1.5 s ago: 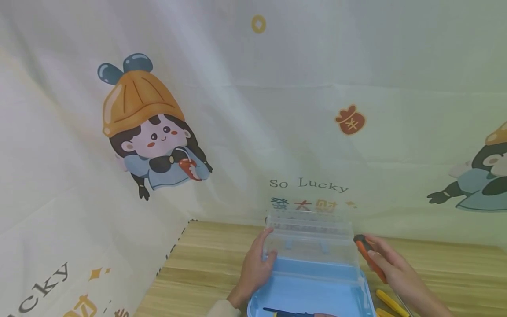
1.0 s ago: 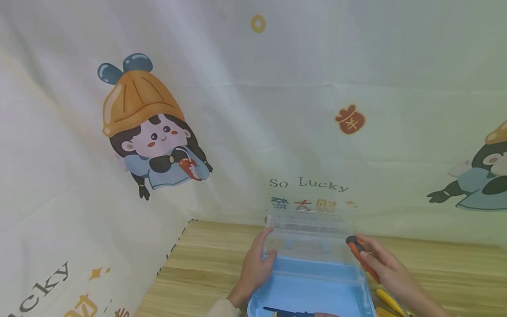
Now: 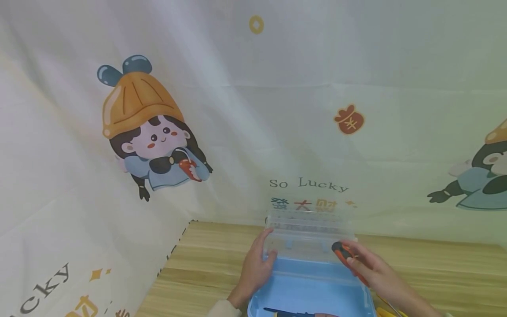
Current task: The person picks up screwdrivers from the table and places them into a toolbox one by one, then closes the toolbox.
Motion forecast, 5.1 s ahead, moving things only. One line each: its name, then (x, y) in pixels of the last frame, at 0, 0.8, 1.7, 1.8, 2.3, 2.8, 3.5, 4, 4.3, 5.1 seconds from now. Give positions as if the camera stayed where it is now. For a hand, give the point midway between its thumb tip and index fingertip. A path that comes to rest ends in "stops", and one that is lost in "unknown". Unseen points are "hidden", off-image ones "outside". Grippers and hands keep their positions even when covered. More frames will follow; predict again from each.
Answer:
red and black handled screwdriver: (355, 268) (340, 268) (331, 268) (329, 268) (324, 270) (318, 273) (314, 277) (312, 281) (311, 285) (303, 291)
right hand: (330, 242) (318, 246) (310, 250) (309, 251) (304, 252) (298, 256) (292, 260) (291, 264) (290, 269) (283, 275)

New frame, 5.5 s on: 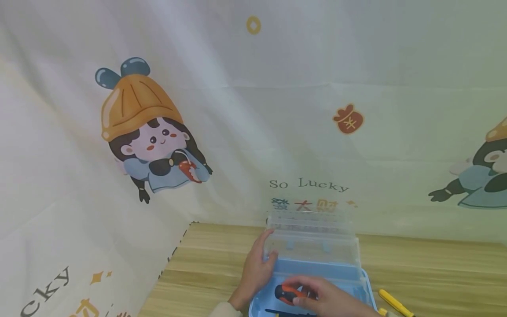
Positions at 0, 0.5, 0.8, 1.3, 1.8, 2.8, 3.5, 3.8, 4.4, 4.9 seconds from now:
red and black handled screwdriver: (299, 298) (297, 306) (299, 307) (300, 308) (302, 309) (303, 308) (302, 308) (301, 313) stops

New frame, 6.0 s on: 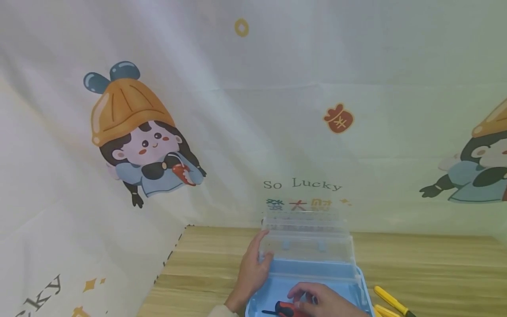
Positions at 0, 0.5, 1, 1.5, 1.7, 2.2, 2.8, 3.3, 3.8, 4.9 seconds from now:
right hand: (283, 289) (286, 294) (292, 292) (302, 282) (308, 279) (318, 273) (334, 268) (346, 265) (360, 259) (369, 270)

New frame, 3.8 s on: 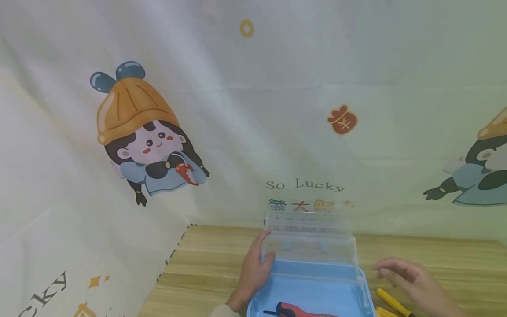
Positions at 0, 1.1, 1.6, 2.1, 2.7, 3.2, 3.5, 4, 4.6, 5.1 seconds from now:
right hand: (363, 261) (371, 272) (372, 278) (373, 282) (371, 285) (372, 288) (368, 286) (372, 288) (375, 285) (375, 279)

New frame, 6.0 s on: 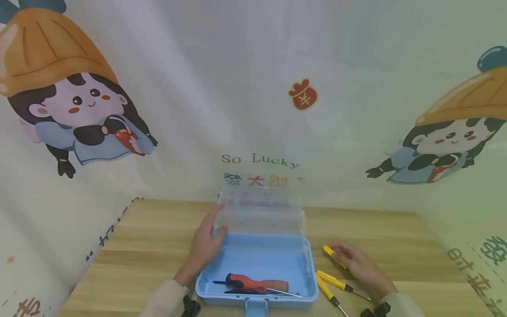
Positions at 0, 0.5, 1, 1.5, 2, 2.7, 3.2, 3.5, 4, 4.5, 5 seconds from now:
yellow handled screwdriver: (340, 261) (340, 260) (339, 260) (340, 258) (339, 258) (339, 256) (338, 251) (338, 248) (336, 241) (331, 236) (330, 232)
right hand: (318, 243) (317, 243) (318, 243) (317, 241) (316, 240) (316, 239) (316, 235) (316, 232) (313, 227) (311, 223) (309, 219)

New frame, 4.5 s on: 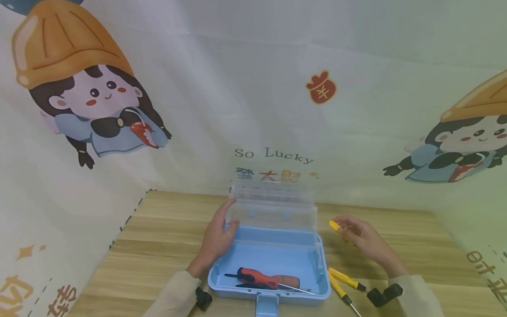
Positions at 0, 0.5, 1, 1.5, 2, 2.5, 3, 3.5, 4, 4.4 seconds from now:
yellow handled screwdriver: (345, 234) (343, 230) (340, 224) (334, 219) (329, 215) (325, 210) (317, 205) (311, 201) (304, 199) (299, 197)
right hand: (323, 220) (322, 217) (319, 212) (314, 208) (310, 204) (304, 201) (298, 197) (291, 194) (285, 191) (281, 190)

